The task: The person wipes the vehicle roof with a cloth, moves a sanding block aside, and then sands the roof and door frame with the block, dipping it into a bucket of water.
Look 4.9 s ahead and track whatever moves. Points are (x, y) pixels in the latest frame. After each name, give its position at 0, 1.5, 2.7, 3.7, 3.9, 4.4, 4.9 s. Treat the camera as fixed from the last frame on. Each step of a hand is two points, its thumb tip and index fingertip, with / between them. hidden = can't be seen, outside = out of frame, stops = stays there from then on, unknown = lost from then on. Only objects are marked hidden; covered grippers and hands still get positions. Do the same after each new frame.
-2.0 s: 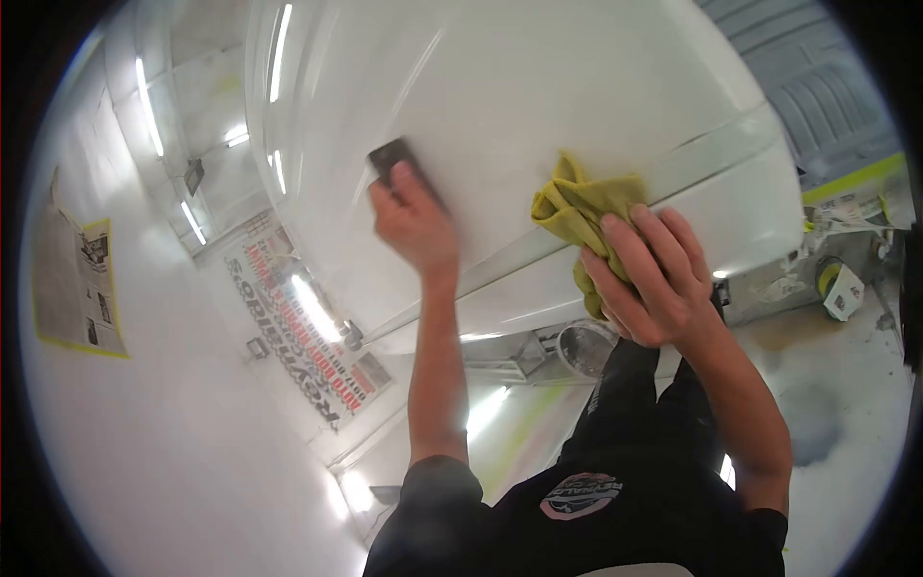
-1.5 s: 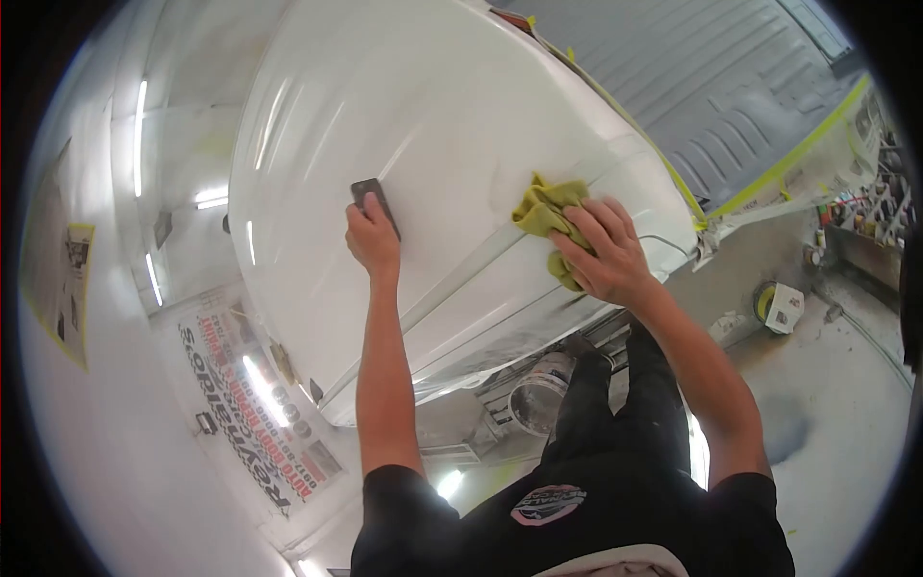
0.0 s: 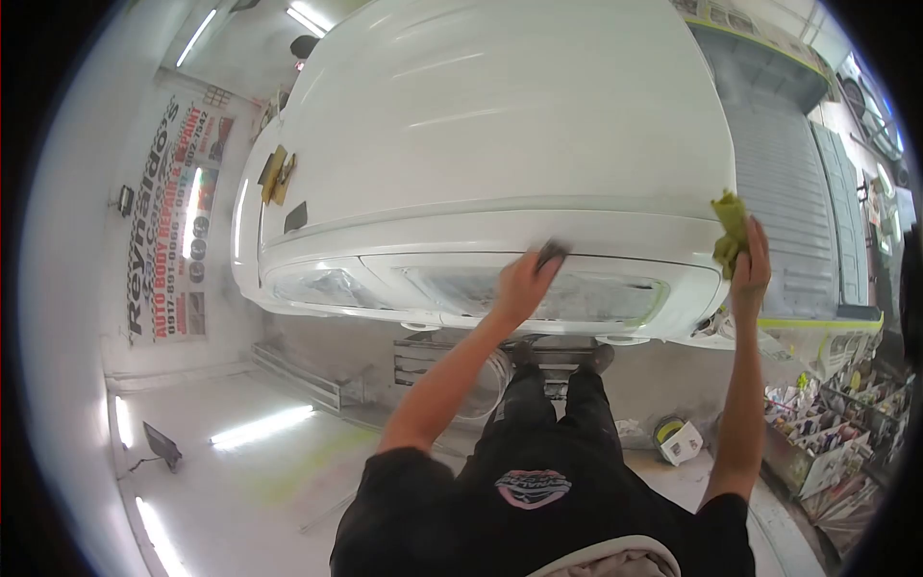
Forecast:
yellow-green cloth: (730, 231) (628, 223) (734, 250) (537, 349) (533, 375) (547, 395) (626, 460)
dark brown rubber block: (549, 257) (408, 382) (429, 391) (475, 376) (497, 367) (523, 364) (619, 432)
left hand: (556, 260)/(546, 261) (404, 370)/(409, 377) (430, 379)/(425, 389) (472, 359)/(479, 364) (487, 358)/(499, 352) (492, 356)/(499, 343) (277, 537)/(265, 548)
right hand: (748, 251)/(747, 220) (623, 272)/(619, 234) (728, 251)/(742, 244) (545, 356)/(536, 345) (529, 360)/(517, 335) (528, 367)/(530, 361) (620, 432)/(629, 426)

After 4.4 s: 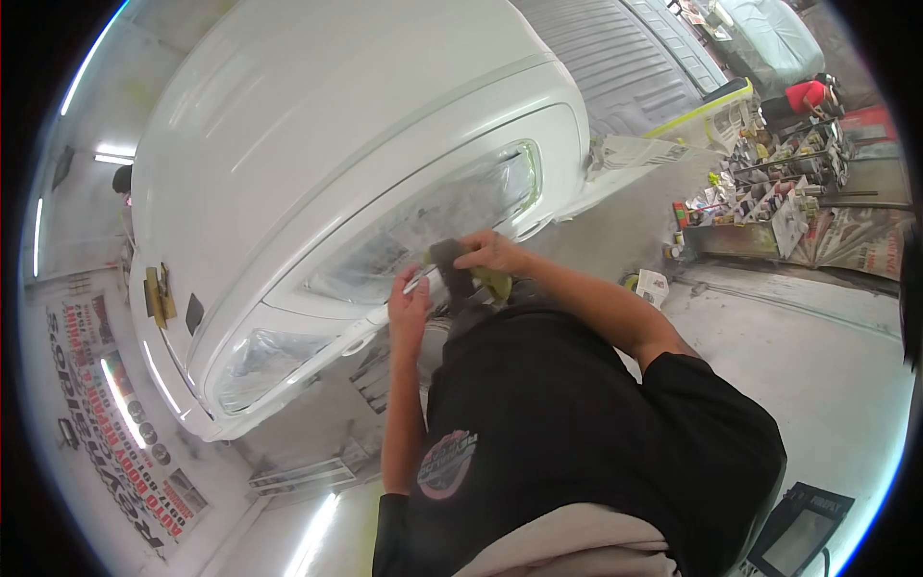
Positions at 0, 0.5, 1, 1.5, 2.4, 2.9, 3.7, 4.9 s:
yellow-green cloth: (493, 280) (610, 305) (591, 306) (589, 291) (542, 257) (604, 301) (479, 266) (500, 273)
dark brown rubber block: (453, 268) (585, 288) (558, 276) (569, 276) (534, 267) (578, 281) (451, 264) (477, 266)
left hand: (421, 276)/(420, 267) (330, 569)/outside (335, 574)/outside (382, 314)/(383, 313) (400, 354)/(404, 355) (395, 361)/(399, 359) (412, 385)/(416, 384) (353, 305)/(333, 287)
right hand: (459, 265)/(457, 264) (585, 286)/(588, 277) (560, 275)/(564, 266) (569, 273)/(571, 260) (533, 269)/(537, 258) (580, 281)/(580, 273) (451, 261)/(458, 254) (480, 264)/(483, 259)

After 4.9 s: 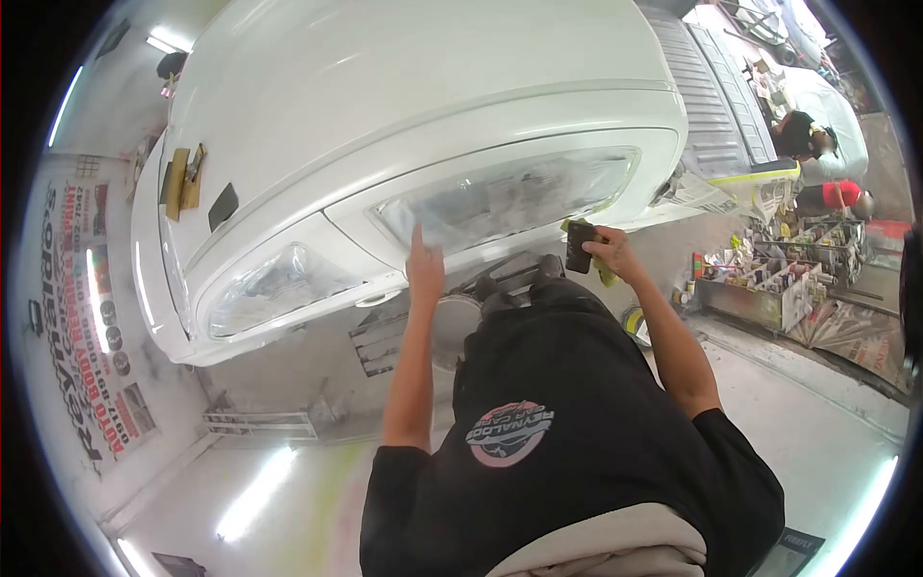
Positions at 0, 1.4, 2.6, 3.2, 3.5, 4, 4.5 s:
yellow-green cloth: (600, 260) (570, 208) (448, 121) (332, 158) (326, 155) (333, 151) (294, 181)
dark brown rubber block: (580, 247) (563, 202) (442, 146) (318, 199) (307, 202) (313, 199) (277, 223)
left hand: (436, 247)/(417, 222) (414, 366)/(417, 366) (447, 416)/(447, 413) (332, 386)/(327, 380) (270, 353)/(274, 348) (302, 396)/(307, 394) (271, 367)/(269, 358)
right hand: (585, 245)/(585, 242) (576, 204)/(570, 199) (447, 152)/(438, 132) (315, 207)/(298, 189) (302, 210)/(285, 191) (310, 208)/(291, 187) (274, 228)/(256, 213)

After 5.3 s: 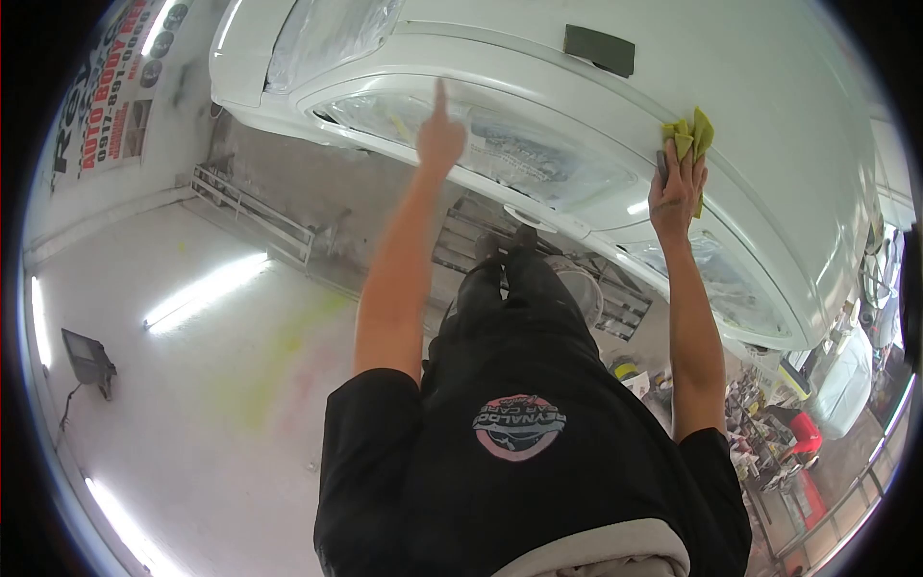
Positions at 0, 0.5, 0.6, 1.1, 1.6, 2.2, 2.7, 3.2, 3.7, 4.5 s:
yellow-green cloth: (689, 140) (730, 118) (764, 114) (745, 139) stops
dark brown rubber block: (665, 164) (725, 143) (746, 127) (700, 111) stops
dark gray-green sanding block: (598, 50) (598, 50) (598, 50) (606, 50) (586, 189) (581, 304) (541, 297) (559, 289) (582, 111) (648, 140)
left hand: (456, 128)/(437, 79) (524, 174)/(535, 146) (521, 139)/(531, 113) (572, 45)/(580, 40) (572, 173)/(574, 173) (533, 79)/(539, 62) (520, 29)/(516, 10) (515, 41)/(519, 25) (415, 30)/(403, 22) (416, 29)/(401, 21)
right hand: (662, 170)/(671, 140) (717, 144)/(728, 122) (734, 127)/(754, 108) (679, 145)/(704, 117) (596, 213)/(614, 183) (577, 312)/(594, 302) (541, 289)/(550, 289) (568, 290)/(570, 281) (556, 137)/(569, 104) (622, 166)/(629, 129)

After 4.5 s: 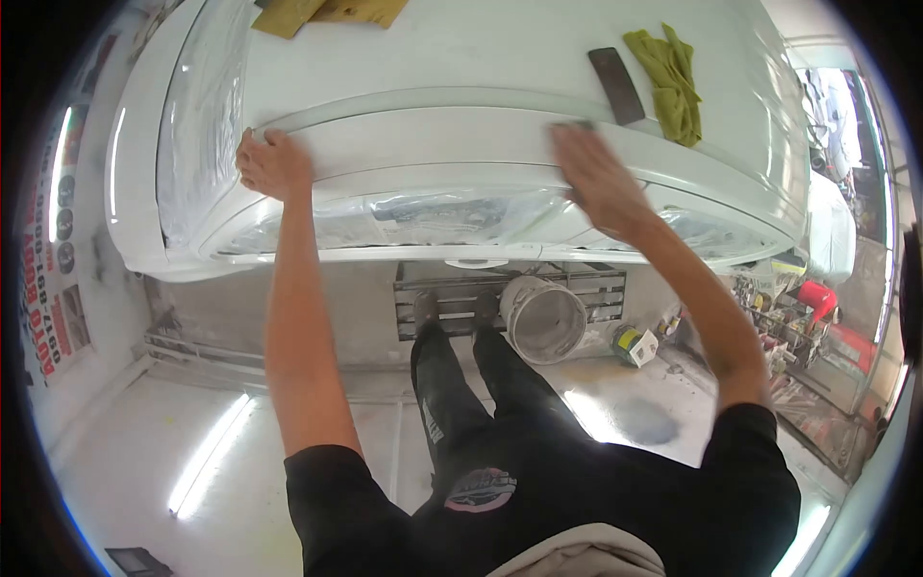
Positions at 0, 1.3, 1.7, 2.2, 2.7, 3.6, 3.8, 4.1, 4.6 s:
dark gray-green sanding block: (575, 141) (463, 155) (376, 164) (419, 171) (489, 174) (445, 174) (595, 193) (643, 210) (655, 207)
left hand: (267, 133)/(248, 130) (272, 132)/(253, 126) (276, 133)/(253, 128) (271, 132)/(247, 128) (271, 133)/(246, 128) (278, 132)/(260, 126) (273, 137)/(260, 127) (266, 132)/(245, 126) (613, 135)/(634, 109)
right hand: (561, 187)/(552, 142) (467, 202)/(442, 165) (390, 215)/(366, 181) (419, 220)/(404, 178) (481, 209)/(464, 180) (442, 214)/(424, 185) (545, 200)/(567, 163) (615, 220)/(635, 197) (632, 187)/(666, 190)

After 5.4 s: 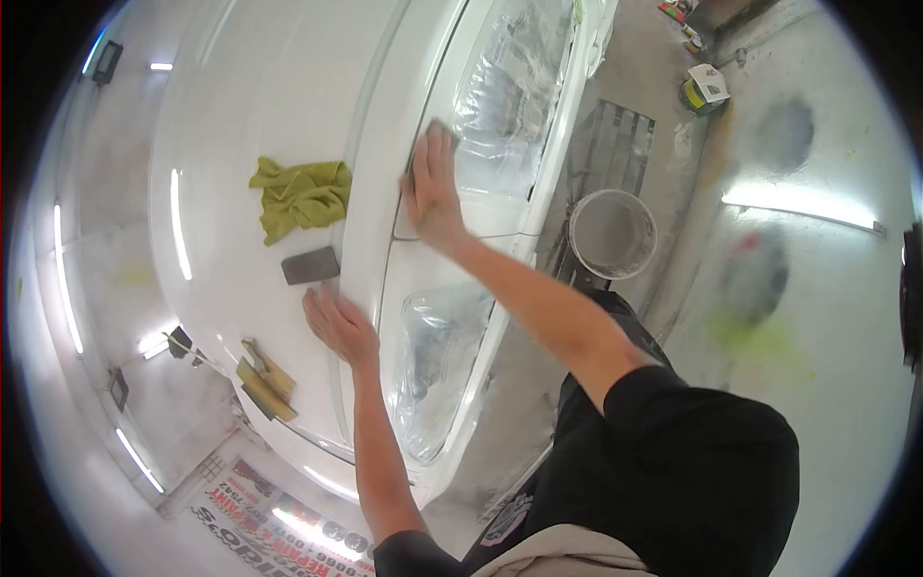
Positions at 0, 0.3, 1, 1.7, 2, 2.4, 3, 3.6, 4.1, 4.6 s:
dark gray-green sanding block: (436, 149) (456, 73) (449, 100) (486, 10) outside outside outside outside outside outside
right hand: (399, 178)/(424, 133) (427, 105)/(440, 66) (420, 135)/(433, 95) (453, 27)/(474, 5) outside outside outside outside outside outside

